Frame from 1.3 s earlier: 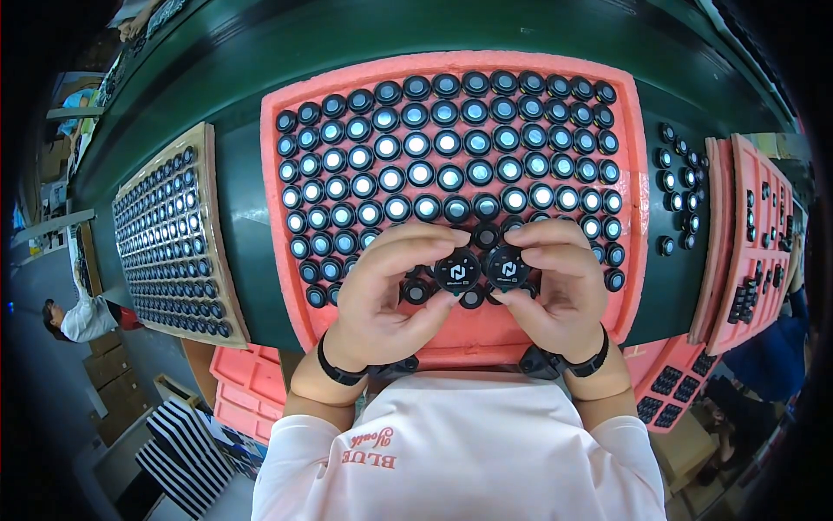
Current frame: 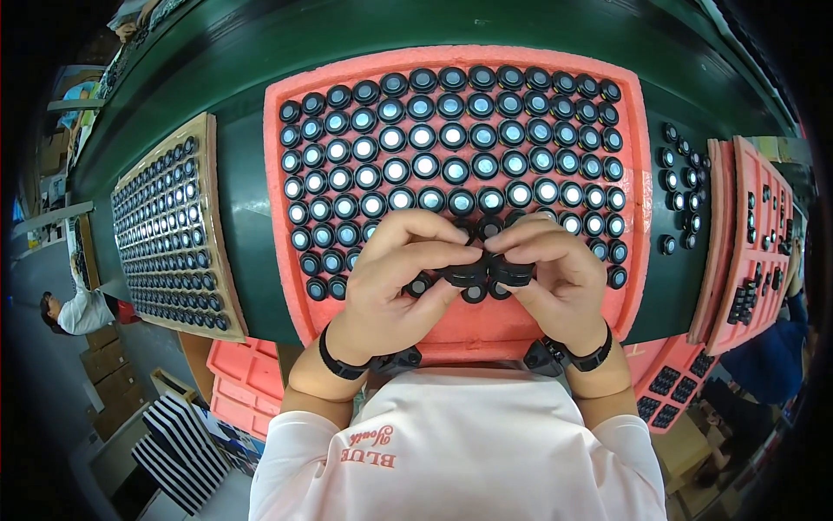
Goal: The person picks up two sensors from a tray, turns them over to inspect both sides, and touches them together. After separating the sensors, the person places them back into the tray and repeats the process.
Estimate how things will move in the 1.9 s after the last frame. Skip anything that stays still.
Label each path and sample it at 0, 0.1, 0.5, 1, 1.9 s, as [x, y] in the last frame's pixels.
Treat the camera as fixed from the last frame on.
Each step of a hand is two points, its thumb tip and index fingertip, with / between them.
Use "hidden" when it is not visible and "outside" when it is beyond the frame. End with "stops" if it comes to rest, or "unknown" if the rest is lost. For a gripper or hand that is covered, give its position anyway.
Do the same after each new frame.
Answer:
round black sensor: [465, 274] [463, 274] [465, 274] [468, 278] [360, 295]
round black sensor: [512, 271] [514, 271] [513, 268] [507, 273] [494, 256]
left hand: [461, 277]/[466, 256] [459, 278]/[464, 255] [465, 285]/[464, 256] [468, 288]/[465, 265] [373, 304]/[358, 267]
right hand: [499, 286]/[504, 254] [501, 285]/[503, 257] [497, 286]/[500, 250] [499, 289]/[509, 257] [488, 272]/[489, 246]

